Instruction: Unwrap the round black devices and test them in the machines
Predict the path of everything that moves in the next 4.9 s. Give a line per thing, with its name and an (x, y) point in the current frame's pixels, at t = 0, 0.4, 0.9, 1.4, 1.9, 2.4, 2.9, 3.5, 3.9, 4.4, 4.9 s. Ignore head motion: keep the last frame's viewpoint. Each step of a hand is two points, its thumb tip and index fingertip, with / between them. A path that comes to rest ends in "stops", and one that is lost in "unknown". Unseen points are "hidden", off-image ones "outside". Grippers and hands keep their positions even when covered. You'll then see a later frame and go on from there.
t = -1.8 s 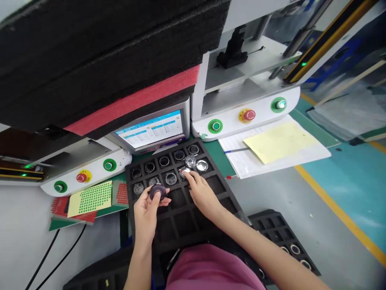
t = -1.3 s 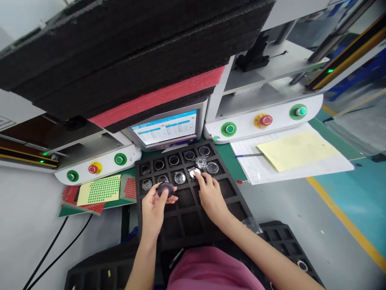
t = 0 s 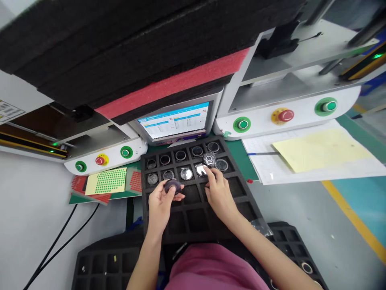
round black device: (173, 187) (174, 187) (195, 188) (211, 199) (215, 212) (204, 199) (198, 201) (203, 200) (201, 200) (181, 176) (180, 178)
clear plastic film: hidden hidden hidden hidden (219, 213) (239, 202) (233, 174) (241, 175) stops
left hand: (177, 184)/(174, 183) (179, 185)/(176, 183) (203, 186)/(198, 185) (221, 202)/(215, 193) (230, 224)/(222, 205) (216, 209)/(211, 200) (210, 208)/(204, 201) (215, 205)/(210, 202) (210, 198)/(208, 201) (186, 179)/(182, 172) (199, 175)/(196, 160)
right hand: (213, 186)/(203, 169) (213, 187)/(200, 168) (315, 216)/(310, 199) unknown

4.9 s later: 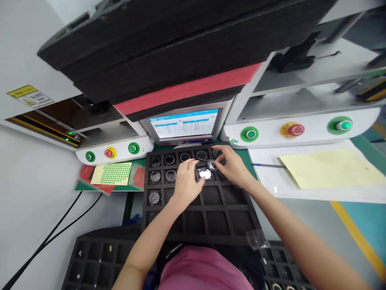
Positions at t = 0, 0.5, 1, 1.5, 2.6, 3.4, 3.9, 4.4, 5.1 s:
round black device: (182, 178) (182, 180) (182, 180) (183, 183) (211, 223) (213, 230) (213, 216) (229, 224) (234, 236)
clear plastic film: (212, 164) (242, 188) (248, 205) stops
left hand: (201, 177)/(200, 162) (217, 170)/(217, 158) (179, 177)/(176, 172) (185, 187)/(181, 176) (219, 229)/(213, 223) (221, 240)/(215, 229) (219, 219)/(226, 204) (238, 250)/(234, 197) (251, 289)/(239, 211)
right hand: (217, 161)/(211, 149) (248, 183)/(255, 166) (258, 198)/(273, 191) (238, 196)/(252, 193) (241, 218)/(263, 209) (246, 227)/(280, 218) (241, 222)/(266, 229) (243, 228)/(259, 228) (237, 235)/(254, 231)

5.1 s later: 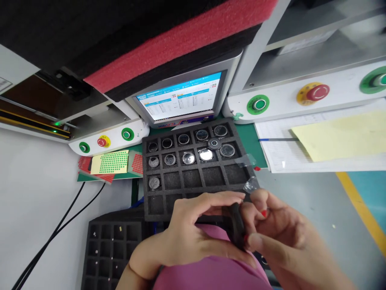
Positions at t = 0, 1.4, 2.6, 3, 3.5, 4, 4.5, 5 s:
round black device: (236, 226) (240, 214) (265, 235) (260, 231) (243, 214) (174, 166) (179, 163) (179, 163)
left hand: (256, 279)/(244, 199) (246, 223)/(249, 226) (255, 240)/(261, 227) (248, 235)/(257, 217) (246, 219)/(243, 210) (180, 165)/(178, 166) (215, 157)/(215, 160) (219, 147)/(223, 137)
right hand: (242, 233)/(261, 219) (244, 208)/(258, 191) (292, 233)/(285, 214) (266, 220)/(284, 217) (249, 204)/(272, 207) (264, 177)/(262, 180) (270, 183)/(267, 188) (286, 188)/(287, 193)

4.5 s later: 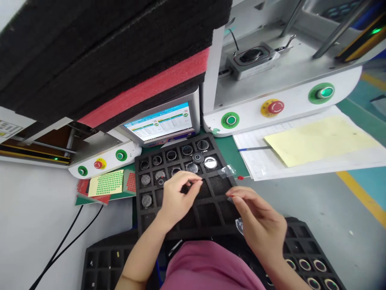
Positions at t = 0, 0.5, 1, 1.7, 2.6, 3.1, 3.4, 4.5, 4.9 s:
round black device: (197, 157) (201, 155) (190, 157) (223, 215) (226, 228) (228, 235) (228, 237) (232, 249) (229, 227)
left hand: (193, 174)/(195, 176) (203, 162)/(205, 153) (197, 159)/(194, 159) (229, 223)/(235, 204) (245, 264)/(237, 206) (243, 269)/(240, 210) (244, 272)/(241, 215) outside/(255, 232) (220, 230)/(231, 248)
right hand: (234, 195)/(232, 201) (249, 199)/(249, 204) (244, 199)/(246, 202) (245, 229)/(243, 237) (240, 237)/(241, 247) (238, 243)/(246, 257) (237, 245)/(243, 256) (252, 261)/(215, 205) (240, 224)/(226, 223)

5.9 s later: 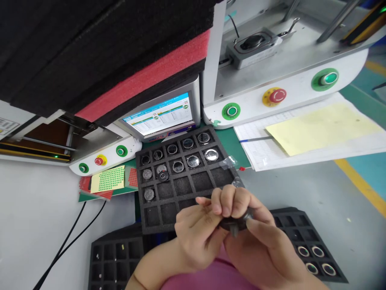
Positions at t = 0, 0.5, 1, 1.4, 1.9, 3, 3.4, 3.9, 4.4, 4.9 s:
round black device: (236, 221) (233, 219) (234, 218) (236, 217) (235, 217) (234, 213) (228, 234) (223, 222) (217, 203) (231, 194)
left hand: (229, 224)/(238, 213) (223, 219)/(230, 215) (221, 219)/(233, 210) (221, 217)/(227, 215) (217, 218)/(227, 210) (224, 219)/(222, 234) (214, 238)/(211, 242) (207, 220)/(216, 234) (177, 189)/(188, 188) (165, 185)/(165, 175)
right hand: (246, 216)/(244, 223) (269, 230)/(235, 223) (245, 212)/(240, 218) (264, 222)/(237, 218) (242, 214)/(234, 216) (232, 212)/(222, 209) (223, 265)/(242, 214) (212, 239)/(246, 224) (199, 215)/(215, 208) (212, 206)/(232, 199)

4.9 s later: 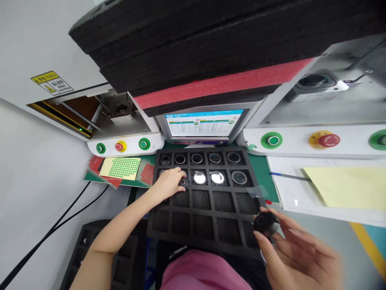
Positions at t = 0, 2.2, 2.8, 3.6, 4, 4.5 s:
round black device: (183, 182) (184, 157) (184, 157) (185, 155) (185, 155) (120, 114)
round black device: (265, 224) (208, 153) (208, 153) (206, 152) (209, 150) (212, 154)
round black device: (312, 81) hidden (335, 104) (213, 210) stops
round black device: (122, 109) hidden (131, 145) (190, 203) stops

